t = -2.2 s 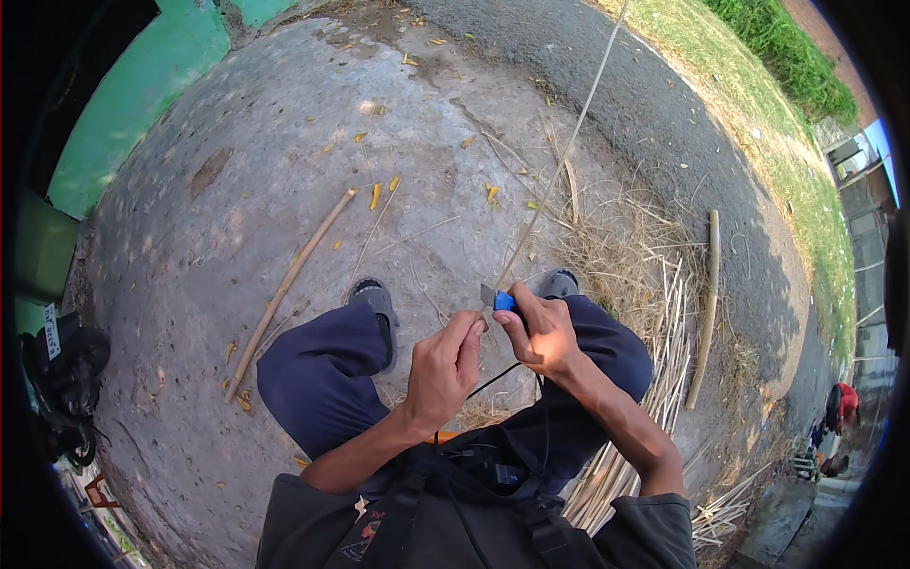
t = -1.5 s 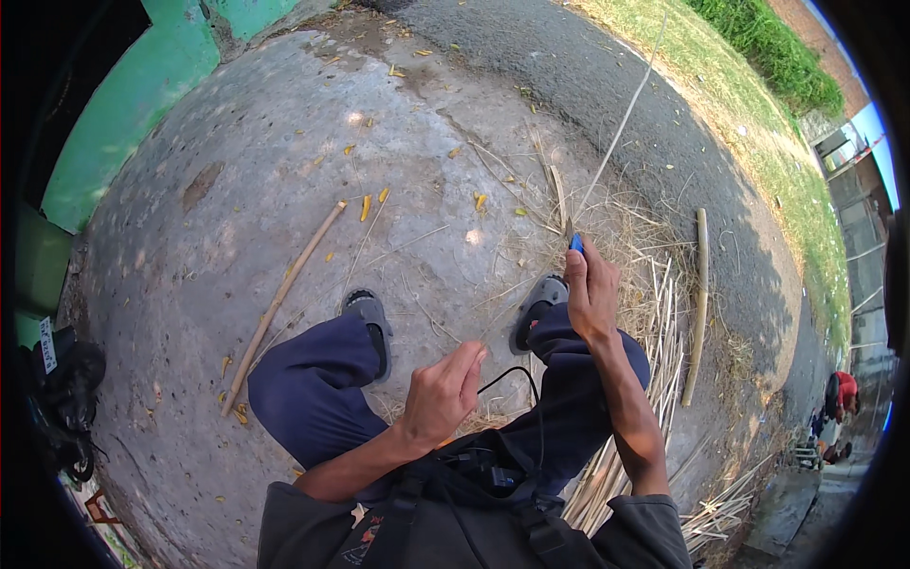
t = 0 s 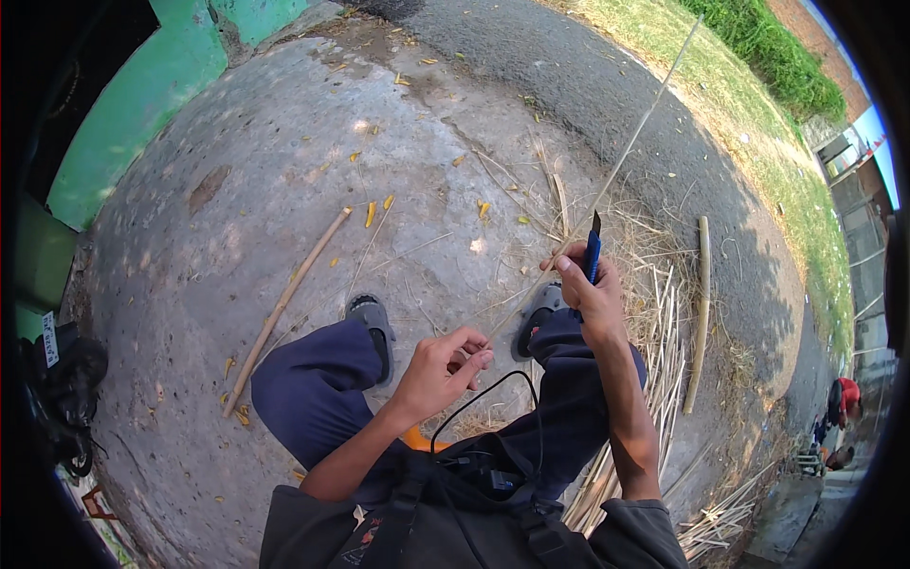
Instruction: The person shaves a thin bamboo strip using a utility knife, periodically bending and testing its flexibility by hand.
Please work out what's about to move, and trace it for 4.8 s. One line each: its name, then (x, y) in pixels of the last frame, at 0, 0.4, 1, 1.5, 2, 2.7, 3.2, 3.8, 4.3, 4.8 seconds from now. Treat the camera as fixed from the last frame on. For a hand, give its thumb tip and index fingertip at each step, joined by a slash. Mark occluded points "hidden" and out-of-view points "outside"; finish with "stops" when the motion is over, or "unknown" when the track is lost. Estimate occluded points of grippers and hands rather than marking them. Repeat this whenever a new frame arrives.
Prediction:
thin bamboo strip: (601, 195) (600, 193) (603, 193) (606, 194) (595, 190) (555, 168) (363, 170) (347, 332) (368, 331) (377, 330)
blue utility knife: (591, 256) (591, 255) (615, 253) (616, 255) (626, 258) (560, 271) (536, 289) (538, 292) (568, 282) (505, 308)
left hand: (489, 357)/(486, 349) (488, 359)/(491, 357) (487, 358)/(490, 356) (484, 357)/(487, 355) (482, 357)/(485, 355) (482, 346)/(486, 344) (458, 322)/(458, 313) (459, 316)/(462, 302) (445, 316)/(442, 297) (432, 312)/(442, 297)
right hand: (560, 259)/(556, 259) (557, 258)/(551, 248) (594, 239)/(583, 240) (595, 243)/(591, 225) (604, 241)/(595, 240) (524, 284)/(518, 274) (498, 311)/(490, 290) (519, 301)/(517, 288) (539, 287)/(537, 279) (495, 320)/(509, 300)

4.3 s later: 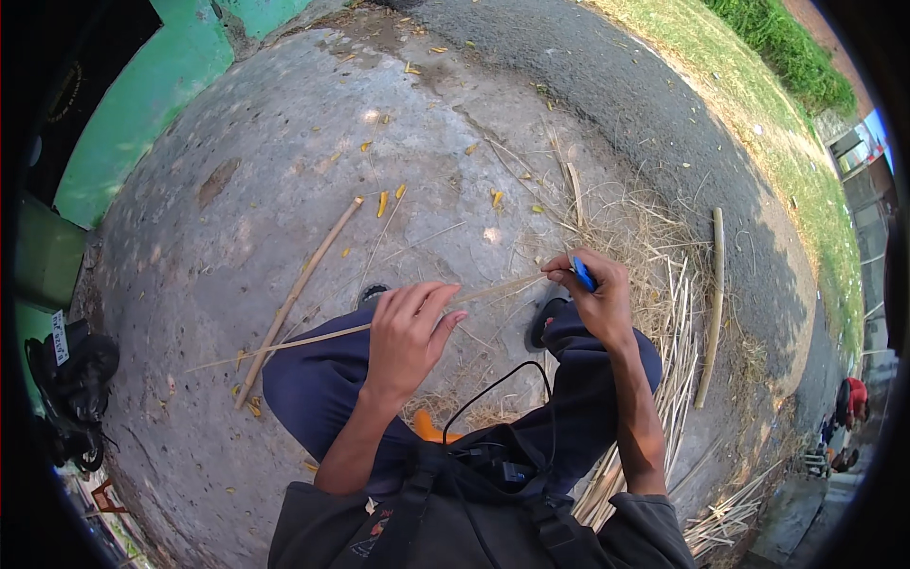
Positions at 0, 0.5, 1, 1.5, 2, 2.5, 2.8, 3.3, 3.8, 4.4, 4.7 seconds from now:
thin bamboo strip: (378, 324) (388, 324) (388, 328) (391, 326) (397, 320) (399, 325) (398, 330) (393, 328) (398, 324) (401, 334) (405, 318)
blue utility knife: (583, 275) (518, 300) (512, 297) (529, 286) (635, 260) (531, 298) (529, 297) (664, 261) (551, 296) (571, 282) (672, 258)
left hand: (457, 309)/(454, 290) (444, 304)/(454, 290) (452, 307)/(449, 310) (449, 307)/(445, 311) (448, 307)/(445, 312) (454, 313)/(447, 319) (458, 314)/(451, 323) (449, 316)/(442, 324) (450, 311)/(441, 324) (451, 324)/(442, 339) (445, 314)/(442, 324)
right hand: (554, 279)/(551, 271) (508, 313)/(523, 292) (503, 311)/(519, 295) (521, 291)/(536, 281) (629, 261)/(615, 271) (516, 311)/(535, 293) (513, 310)/(533, 294) (694, 235)/(669, 242) (531, 310)/(549, 288) (552, 285)/(572, 277) (703, 240)/(678, 245)

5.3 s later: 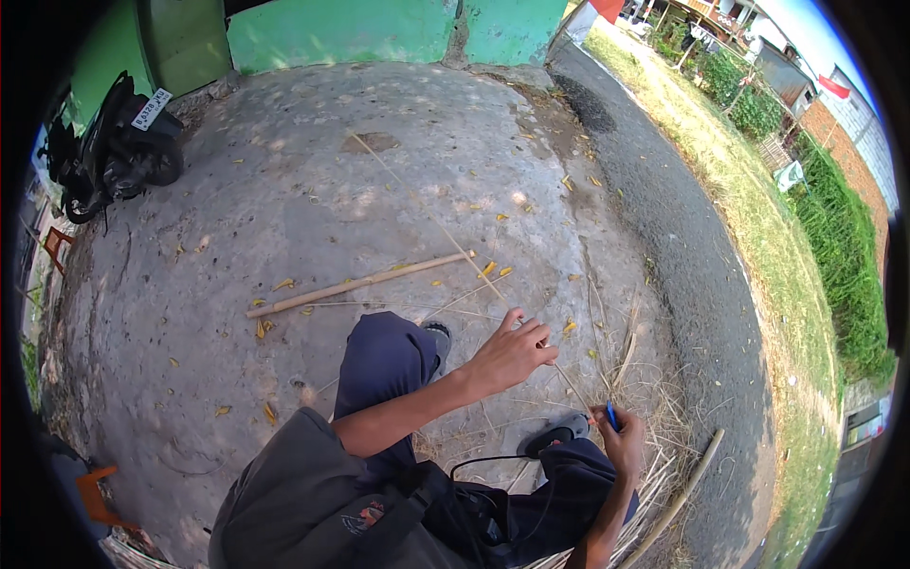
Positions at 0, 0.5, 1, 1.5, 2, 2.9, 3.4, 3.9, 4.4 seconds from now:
thin bamboo strip: (481, 272) (579, 210) (627, 252) (706, 306) (717, 359) (718, 359) (724, 358) (720, 342) (721, 341)
blue utility knife: (613, 418) (624, 407) (605, 413) (705, 389) (693, 387) (689, 395) (676, 393) (665, 377) (625, 382)
left hand: (543, 358)/(547, 357) (603, 306)/(612, 275) (627, 347)/(637, 333) (612, 380)/(617, 379) (582, 398)/(587, 396) (592, 377)/(596, 374) (605, 383)/(602, 388) (608, 367)/(609, 367) (605, 379)/(610, 383)
right hand: (596, 416)/(597, 413) (608, 396)/(601, 394) (588, 403)/(580, 402) (688, 373)/(689, 358) (667, 368)/(670, 361) (667, 370)/(670, 359) (653, 373)/(656, 357) (657, 378)/(654, 365) (615, 387)/(625, 387)

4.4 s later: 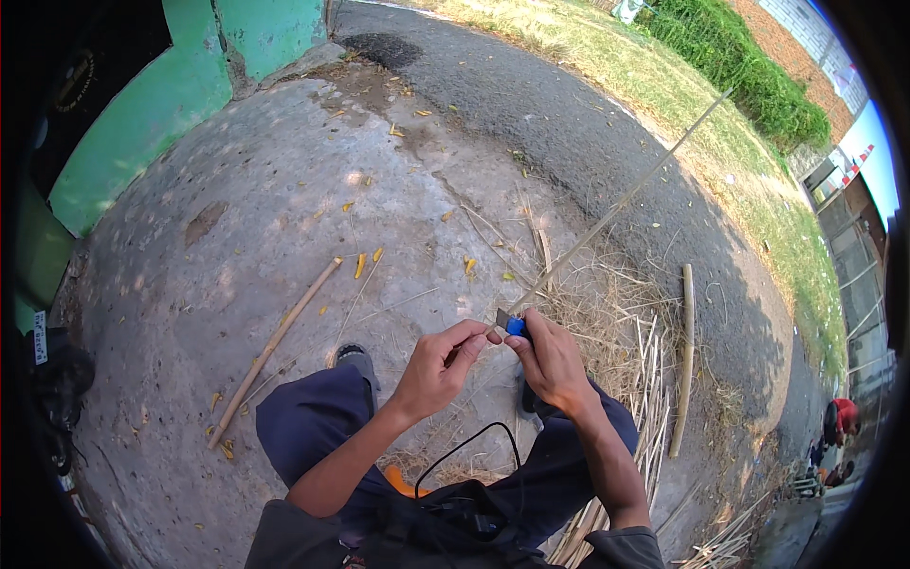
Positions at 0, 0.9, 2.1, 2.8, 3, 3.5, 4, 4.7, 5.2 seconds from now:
thin bamboo strip: (611, 215) (623, 260) (578, 237) (564, 234) (561, 236) (552, 230) (534, 234) (556, 245) (554, 234)
blue utility knife: (518, 326) (622, 273) (552, 310) (504, 332) (507, 332) (509, 317) (574, 300) (506, 331) (509, 319)
left hand: (483, 343)/(495, 342) (491, 366)/(499, 360) (491, 348)/(497, 342) (480, 343)/(484, 342) (479, 342)/(483, 345) (477, 333)/(481, 339) (464, 339)/(469, 341) (479, 348)/(487, 349) (480, 343)/(486, 343)
right hand: (507, 340)/(522, 330) (614, 274)/(610, 289) (521, 314)/(518, 313) (495, 345)/(515, 337) (496, 342)/(519, 337) (500, 328)/(524, 329) (565, 310)/(567, 303) (498, 343)/(517, 337) (503, 329)/(523, 327)

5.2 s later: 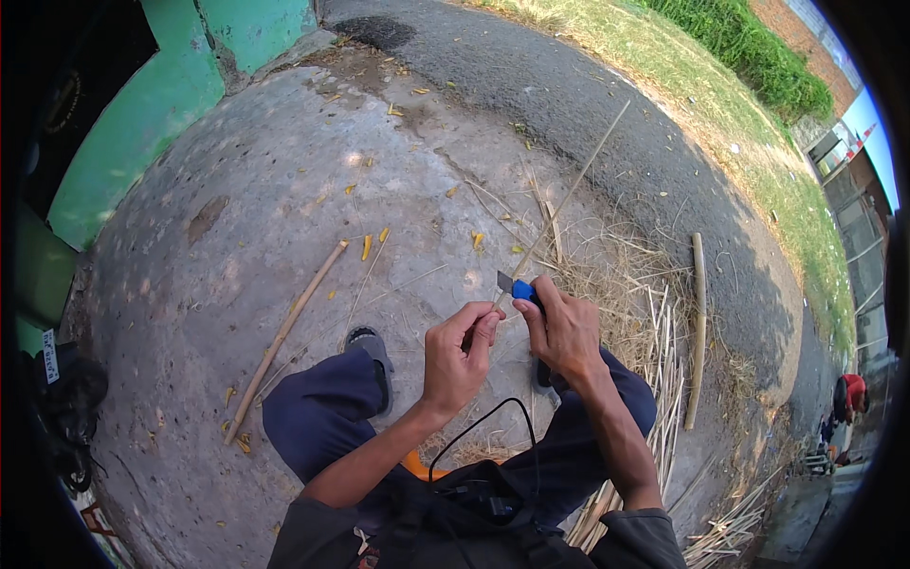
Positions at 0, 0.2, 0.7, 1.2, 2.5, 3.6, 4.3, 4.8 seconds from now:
thin bamboo strip: (564, 201) (562, 196) (582, 223) (586, 213) (585, 215) (564, 266) (522, 288) (541, 295)
blue utility knife: (523, 290) (525, 282) (690, 231) (543, 304) (547, 303) (643, 186) (628, 240) (637, 252)
left hand: (494, 316)/(501, 317) (495, 310)/(500, 312) (501, 334)/(507, 335) (504, 322)/(511, 320) (514, 332)/(521, 344) (520, 338)/(514, 350) (496, 326)/(504, 344) (510, 328)/(514, 339)
right hand: (518, 301)/(538, 298) (517, 294)/(540, 293) (676, 235)/(668, 246) (536, 317)/(546, 301) (541, 312)/(559, 311) (642, 189)/(653, 203) (606, 232)/(587, 228) (587, 248)/(593, 241)

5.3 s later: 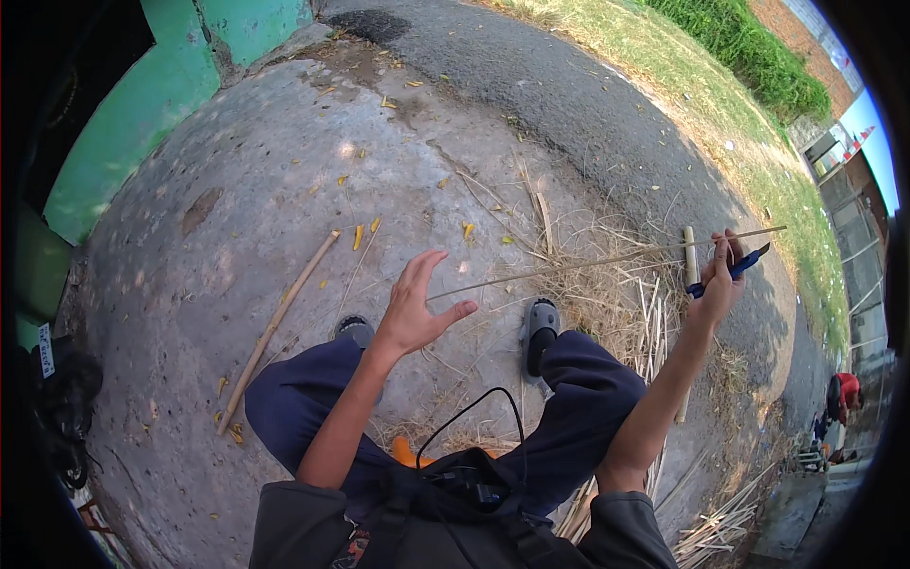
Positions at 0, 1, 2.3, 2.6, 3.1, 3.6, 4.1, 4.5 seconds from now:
thin bamboo strip: (604, 260) (548, 222) (516, 115) (510, 86) (507, 75) stops
blue utility knife: (731, 272) (723, 288) (704, 280) (698, 278) stops
left hand: (473, 307)/(448, 254) (321, 213)/(318, 233) (280, 191)/(280, 225) (265, 188)/(288, 216) (254, 187)/(293, 208) (254, 187)/(294, 207) (255, 189)/(287, 212) (254, 188)/(287, 210)
right hand: (724, 239)/(726, 232) (736, 256)/(730, 247) (710, 248)/(714, 239) (704, 244)/(709, 234) unknown

